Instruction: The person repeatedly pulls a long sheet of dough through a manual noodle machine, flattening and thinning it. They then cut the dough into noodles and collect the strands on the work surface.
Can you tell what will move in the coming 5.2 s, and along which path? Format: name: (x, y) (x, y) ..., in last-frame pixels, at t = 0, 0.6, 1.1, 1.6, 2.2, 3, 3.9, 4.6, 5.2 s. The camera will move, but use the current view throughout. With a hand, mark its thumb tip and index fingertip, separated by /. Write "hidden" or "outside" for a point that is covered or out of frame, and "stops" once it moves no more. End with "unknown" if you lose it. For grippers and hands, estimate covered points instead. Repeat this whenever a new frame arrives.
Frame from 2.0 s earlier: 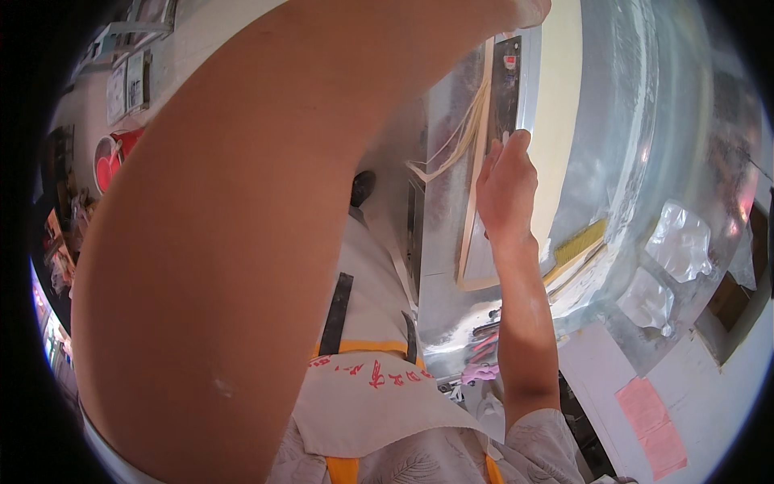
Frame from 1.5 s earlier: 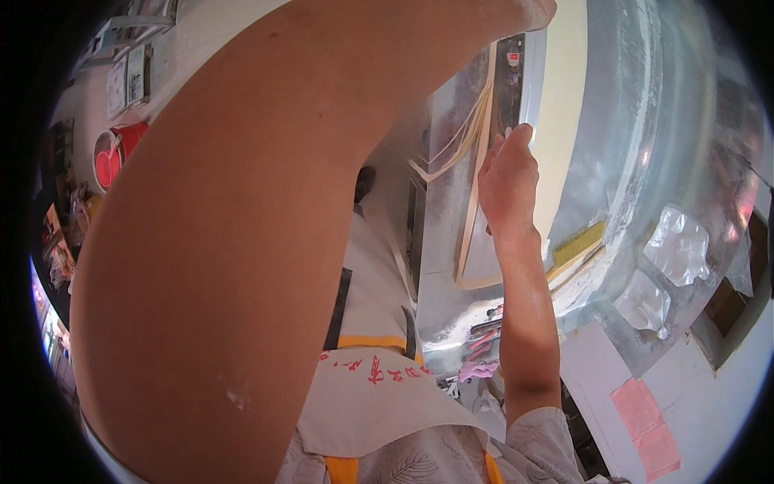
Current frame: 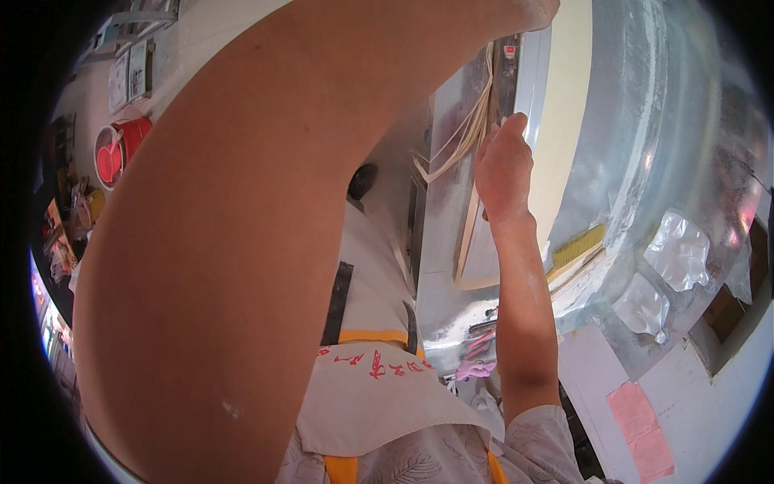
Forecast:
cleaver with wooden handle: (504, 91) (503, 103) (507, 90) (501, 104) (562, 177) (554, 288) stops
bunch of dough trimmings: (467, 138) (467, 138) (467, 138) (467, 138) (467, 138) hidden (457, 180) (372, 7) outside
left hand: (530, 11)/(528, 12) (524, 18)/(523, 15) (528, 11)/(524, 12) (513, 7)/(509, 5) (454, 182)/(431, 156) (461, 132)/(473, 99) (463, 177)/(464, 168) outside outside
right hand: (493, 138)/(503, 132) (491, 150)/(503, 150) (496, 135)/(506, 131) (491, 148)/(501, 152) (534, 214)/(536, 223) (526, 296)/(535, 302) (501, 285)/(508, 282) (443, 102)/(481, 105) (442, 19)/(482, 28)

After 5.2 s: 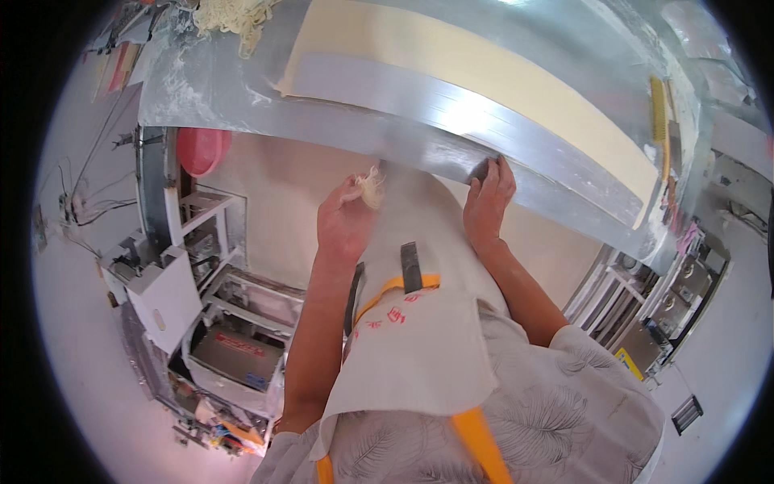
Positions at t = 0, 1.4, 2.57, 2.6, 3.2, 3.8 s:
long metal straightedge: (472, 115) (472, 115) (472, 115) (472, 115) (472, 115) (481, 129)
left hand: (352, 188)/(359, 177) (306, 62)/(325, 40) (473, 179)/(485, 177) (473, 182)/(486, 178) (435, 146)/(440, 137) (501, 153)/(527, 127)
right hand: (476, 182)/(492, 159) (472, 225)/(479, 216) (493, 203)/(495, 194) (492, 203)/(494, 194) (499, 196)/(500, 190) (618, 239)/(615, 238)

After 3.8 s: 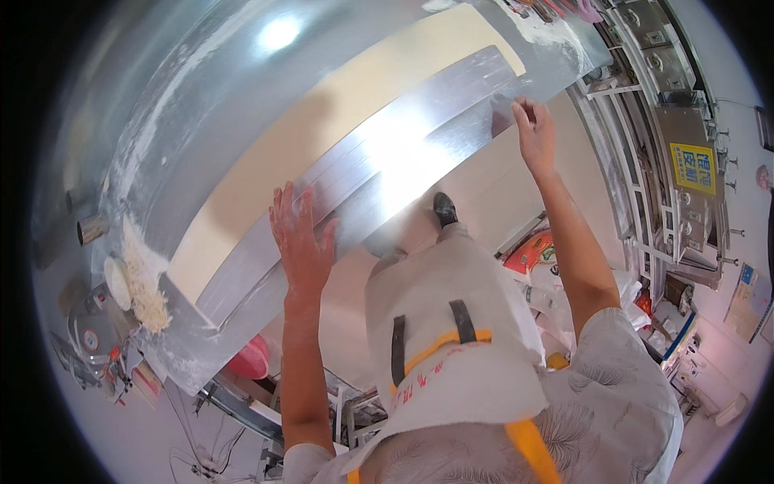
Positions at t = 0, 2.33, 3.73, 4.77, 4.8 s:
long metal straightedge: (363, 155) (335, 160) (359, 143) (329, 172) (328, 175)
left hand: (321, 223)/(301, 193) (319, 220)/(279, 196) (303, 232)/(269, 208) (313, 223)/(277, 200) (313, 224)/(276, 200)
right hand: (515, 108)/(516, 107) (535, 75)/(531, 62) (510, 68)/(513, 64) (517, 65)/(518, 64) (517, 65)/(517, 63)

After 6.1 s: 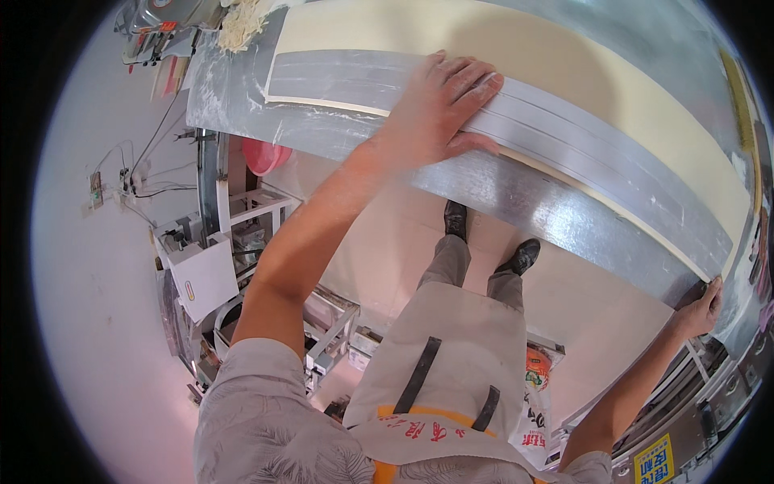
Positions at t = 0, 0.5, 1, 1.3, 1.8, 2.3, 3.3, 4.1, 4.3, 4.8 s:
long metal straightedge: (514, 121) (567, 152) (535, 166) stops
red and black utility knife: hidden hidden (747, 245) (745, 232) (746, 295) (746, 156) (655, 89) (765, 247) (770, 250) hidden
left hand: (494, 151)/(499, 82) (483, 134)/(486, 81) (459, 134)/(460, 82) (446, 144)/(447, 84) (459, 142)/(449, 87) (504, 156)/(470, 83) (662, 127)/(656, 114) (773, 220)/(764, 232) unknown
right hand: (718, 281)/(717, 277) (711, 269)/(705, 268) (745, 251)/(749, 259) (737, 244)/(746, 250) (753, 302)/(742, 289) (754, 159)/(731, 152) (707, 119)/(687, 105) unknown

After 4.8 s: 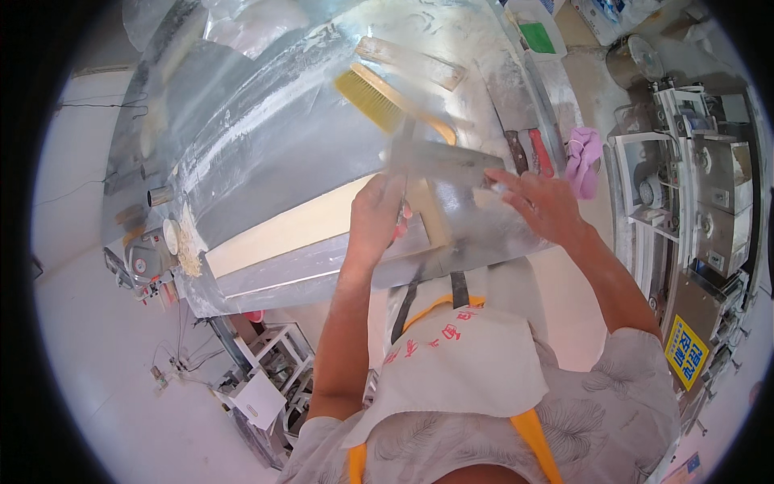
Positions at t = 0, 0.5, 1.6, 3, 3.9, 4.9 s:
cleaver with wooden handle: (452, 166) (423, 180) (497, 106) hidden hidden hidden
red and black utility knife: (400, 200) (371, 206) (372, 208) (223, 268) hidden hidden
left hand: (401, 176)/(404, 196) (364, 181)/(369, 208) (362, 204)/(380, 207) (286, 264)/(255, 271) unknown
right hand: (506, 197)/(493, 172) (486, 214)/(473, 189) (512, 147)/(518, 128) (227, 271)/(229, 261) (228, 269)/(231, 267) (264, 258)/(265, 254)

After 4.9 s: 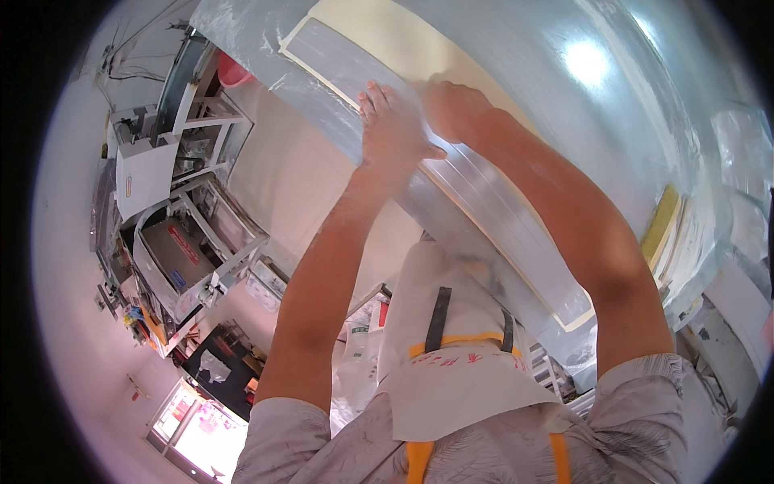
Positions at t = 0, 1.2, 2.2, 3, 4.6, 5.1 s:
red and black utility knife: hidden (538, 219) (581, 288) (598, 323) (334, 19) hidden
left hand: (440, 154)/(385, 90) (463, 186)/(418, 119) (511, 222)/(460, 159) (511, 222)/(460, 157) (470, 172)/(408, 110) (471, 173)/(409, 111)
right hand: (435, 110)/(432, 102) (547, 240)/(547, 235) (587, 303)/(587, 299) (603, 336)/(605, 334) (334, 28)/(354, 20) (344, 29)/(347, 23)

